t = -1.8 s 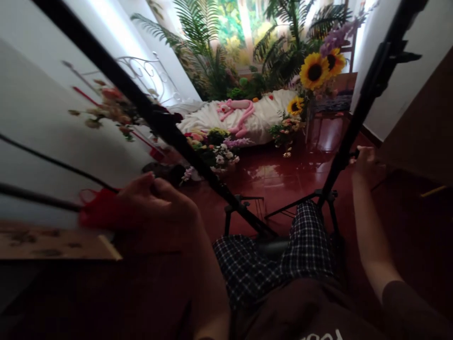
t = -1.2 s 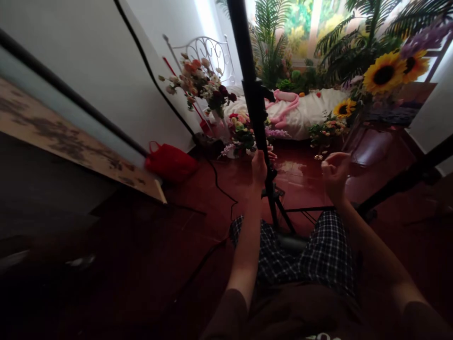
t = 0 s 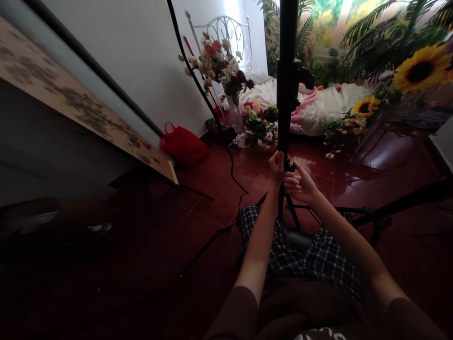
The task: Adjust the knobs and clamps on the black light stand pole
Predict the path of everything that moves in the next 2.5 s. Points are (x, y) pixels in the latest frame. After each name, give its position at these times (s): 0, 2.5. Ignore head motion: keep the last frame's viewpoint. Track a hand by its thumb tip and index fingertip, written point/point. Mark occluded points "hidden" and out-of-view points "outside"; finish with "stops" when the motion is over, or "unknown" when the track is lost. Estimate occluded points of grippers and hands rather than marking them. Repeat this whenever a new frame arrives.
left hand: (280, 151)/(285, 160) (271, 148)/(286, 159)
right hand: (293, 158)/(294, 177) (276, 133)/(281, 117)

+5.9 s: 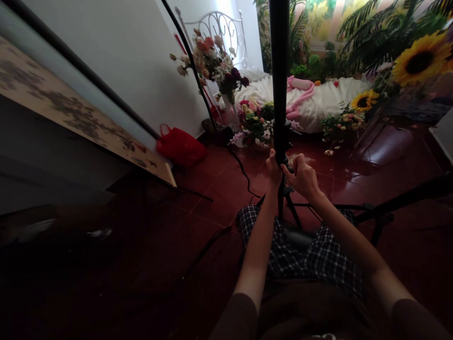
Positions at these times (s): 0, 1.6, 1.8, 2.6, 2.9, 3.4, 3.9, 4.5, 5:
black light stand pole: (403, 200) (403, 200) (403, 200) outside outside outside outside outside outside
left hand: (271, 147)/(283, 159) (346, 196)/(343, 190) (407, 185)/(404, 177) outside/(446, 178) outside/(446, 180) outside/(448, 181) outside/(448, 181) outside/(445, 182) outside/(446, 182)
right hand: (283, 165)/(295, 166) outside outside outside outside outside unknown

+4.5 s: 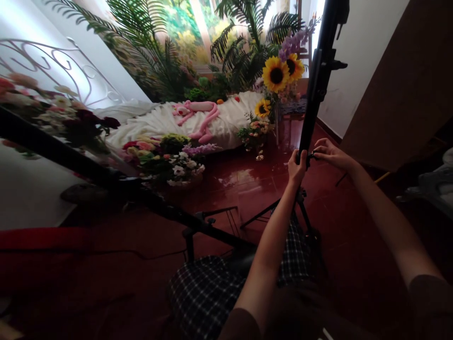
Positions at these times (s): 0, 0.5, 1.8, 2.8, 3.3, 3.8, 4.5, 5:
black light stand pole: (309, 126) (309, 125) (309, 125) (309, 128) (309, 130) (309, 133) stops
left hand: (305, 149)/(305, 158) (305, 150)/(305, 158) (306, 150)/(305, 159) (306, 150)/(305, 159) (291, 147)/(303, 155) stops
right hand: (313, 155)/(317, 146) (317, 158)/(315, 159) (319, 146)/(310, 150) (295, 83)/(310, 79) (292, 135)/(292, 136) (292, 138)/(294, 134) (317, 152)/(314, 155) (312, 148)/(311, 149)

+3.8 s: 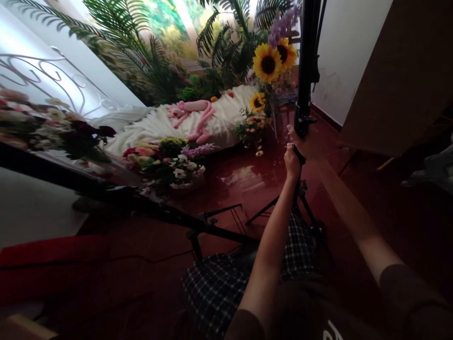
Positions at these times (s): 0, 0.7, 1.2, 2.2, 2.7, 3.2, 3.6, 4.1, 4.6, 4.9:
black light stand pole: (302, 123) (302, 127) (300, 123) (301, 123) (301, 124) (300, 123) (300, 124) (300, 127) (222, 223) (222, 223)
left hand: (286, 140)/(299, 151) (286, 142)/(298, 151) (287, 142)/(300, 149) (287, 142)/(300, 150) (287, 141)/(299, 150) (287, 141)/(300, 151) (287, 142)/(300, 151) (269, 172)/(278, 177) (133, 228)/(155, 221) (135, 218)/(136, 212)
right hand: (285, 130)/(288, 126) (313, 142)/(310, 146) (307, 139)/(308, 140) (306, 132)/(311, 141) (315, 136)/(314, 151) (311, 133)/(311, 153) (308, 141)/(312, 149) (308, 142)/(312, 149) (319, 149)/(316, 166) (279, 186)/(288, 204)

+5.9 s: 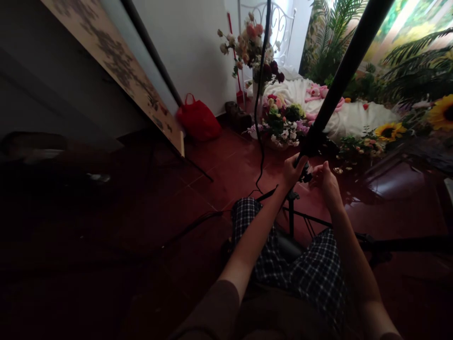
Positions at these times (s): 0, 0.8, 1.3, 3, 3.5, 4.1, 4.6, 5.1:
right hand: (326, 159)/(314, 174) (315, 167)/(309, 175) (314, 167)/(315, 188) (290, 141)/(298, 149) (293, 140)/(302, 148) (305, 107)/(309, 123) (303, 174)/(317, 167) (309, 173)/(318, 180)

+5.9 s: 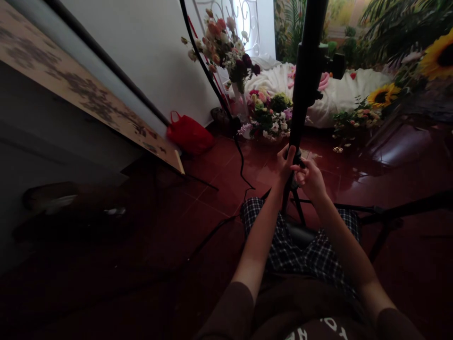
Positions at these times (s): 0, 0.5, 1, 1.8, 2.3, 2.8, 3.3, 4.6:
black light stand pole: (407, 208) (407, 208) (407, 208) (407, 208) (407, 208) outside outside outside
left hand: (295, 146)/(297, 155) (281, 141)/(293, 154) (283, 140)/(294, 153) (284, 138)/(296, 152) (281, 165)/(287, 165) (359, 213)/(361, 201) outside outside
right hand: (301, 156)/(303, 163) (292, 161)/(304, 174) (292, 157)/(303, 183) (297, 159)/(299, 181) (421, 178)/(419, 184) unknown

